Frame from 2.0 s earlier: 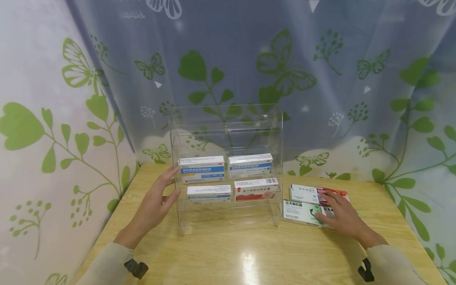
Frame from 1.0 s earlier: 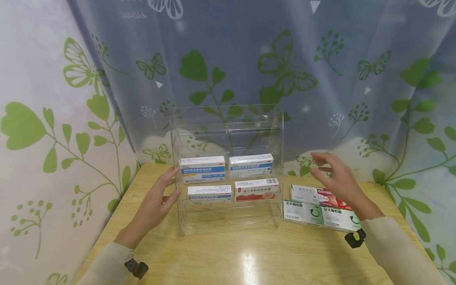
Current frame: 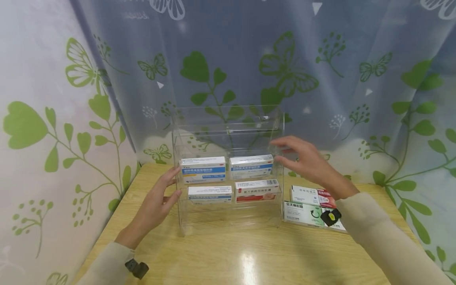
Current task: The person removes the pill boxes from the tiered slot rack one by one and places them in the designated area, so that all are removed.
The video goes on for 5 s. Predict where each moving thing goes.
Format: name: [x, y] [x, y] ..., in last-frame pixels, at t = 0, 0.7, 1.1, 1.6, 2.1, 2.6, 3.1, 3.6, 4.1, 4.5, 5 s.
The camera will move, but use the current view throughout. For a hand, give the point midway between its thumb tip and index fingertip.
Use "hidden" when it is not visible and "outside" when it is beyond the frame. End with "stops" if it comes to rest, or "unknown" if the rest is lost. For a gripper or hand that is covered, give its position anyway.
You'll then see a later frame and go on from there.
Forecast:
blue and white pill box: [252, 166] [250, 168] [260, 152] [302, 162] [315, 204] [309, 238] [307, 239] [307, 239] [310, 238] [301, 241] [301, 241]
right hand: [271, 152] [258, 162] [273, 148] [315, 159] [325, 195] [316, 222] [312, 223] [314, 224] [318, 227] [317, 210] [292, 178]

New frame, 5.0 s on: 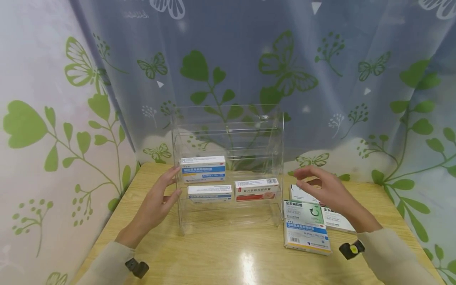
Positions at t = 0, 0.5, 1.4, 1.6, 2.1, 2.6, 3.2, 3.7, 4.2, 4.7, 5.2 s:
blue and white pill box: [203, 169] [203, 169] [203, 169] [206, 166] [244, 148] [317, 160] [349, 198] [364, 238] [356, 246] [354, 245] [353, 242]
right hand: [292, 177] [245, 161] [219, 164] [222, 159] [265, 142] [335, 152] [361, 185] [371, 218] [360, 227] [355, 229] [354, 227]

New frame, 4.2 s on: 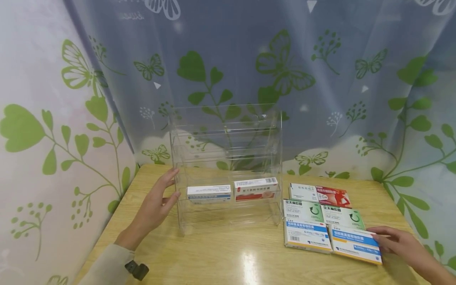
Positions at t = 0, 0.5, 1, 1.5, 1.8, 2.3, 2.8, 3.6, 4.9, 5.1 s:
right hand: [360, 225] [355, 227] [354, 225] [354, 225] [362, 209] [332, 178] [289, 168] [241, 174] [221, 188] [223, 181]

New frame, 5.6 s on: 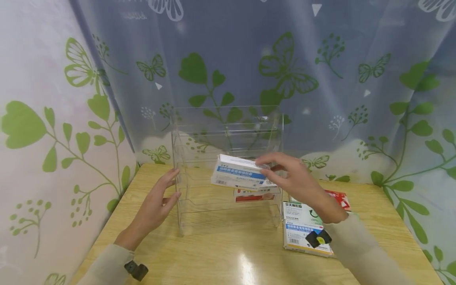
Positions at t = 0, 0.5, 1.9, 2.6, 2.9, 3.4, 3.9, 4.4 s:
blue and white pill box: [241, 173] [295, 199] [313, 268] stops
right hand: [258, 168] [309, 190] [319, 247] [318, 250] [318, 250] [318, 242] [307, 203] [276, 179]

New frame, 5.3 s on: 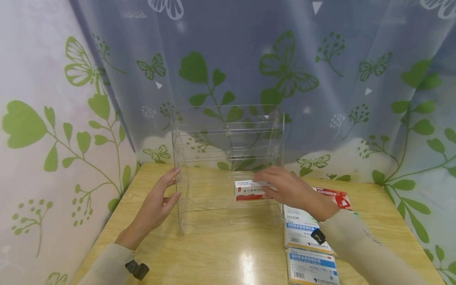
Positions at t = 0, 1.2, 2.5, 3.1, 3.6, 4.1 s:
red and white pill box: [256, 190] [239, 192] [297, 194] [349, 244] [376, 279] [366, 278]
right hand: [256, 184] [247, 187] [310, 186] [359, 228] [379, 262] [370, 259]

